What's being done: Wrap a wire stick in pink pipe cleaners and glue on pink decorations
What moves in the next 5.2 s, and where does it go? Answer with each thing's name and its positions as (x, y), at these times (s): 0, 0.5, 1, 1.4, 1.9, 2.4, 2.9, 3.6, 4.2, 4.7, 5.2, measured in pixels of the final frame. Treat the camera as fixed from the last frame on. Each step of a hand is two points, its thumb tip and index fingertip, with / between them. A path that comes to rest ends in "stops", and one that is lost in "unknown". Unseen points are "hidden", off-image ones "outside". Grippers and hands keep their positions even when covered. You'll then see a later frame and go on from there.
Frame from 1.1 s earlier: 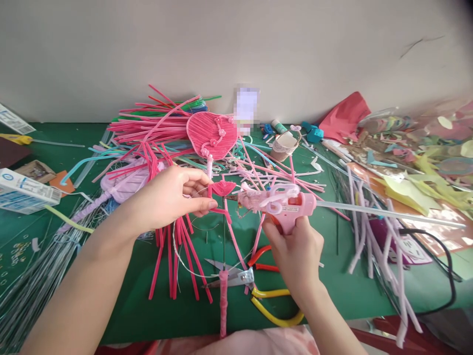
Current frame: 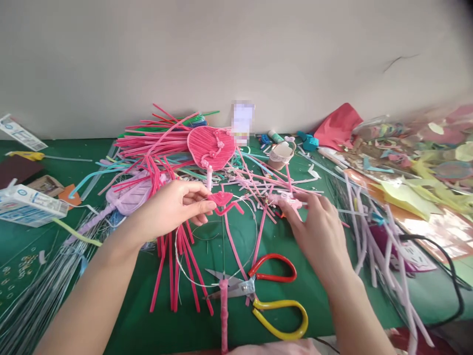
left hand: (222, 207)/(214, 208) (225, 200)/(219, 206) (230, 202)/(223, 203) (231, 205)/(220, 205) (232, 208)/(224, 213) (231, 209)/(223, 214) (230, 210)/(223, 213) (232, 210)/(222, 213) (231, 206)/(223, 212) (233, 210)/(223, 214) (233, 212)/(222, 215)
right hand: (279, 201)/(291, 200) (231, 201)/(234, 203) (233, 197)/(235, 201) (232, 198)/(234, 201) (229, 198)/(234, 202) (229, 197)/(234, 201) (228, 196)/(235, 201) (233, 196)/(242, 202) (236, 209)/(234, 207) (241, 206)/(240, 211) (239, 207)/(240, 211)

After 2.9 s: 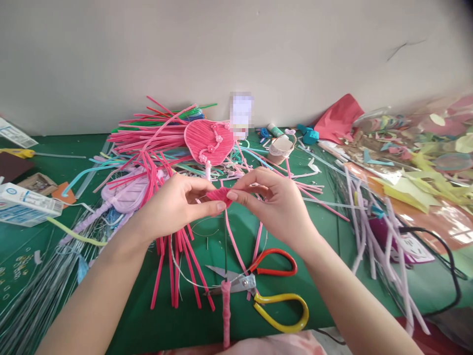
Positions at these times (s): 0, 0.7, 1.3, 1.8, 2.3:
right hand: (228, 192)/(234, 196) (233, 191)/(241, 197) (236, 204)/(234, 202) (241, 201)/(240, 207) (239, 203)/(240, 207)

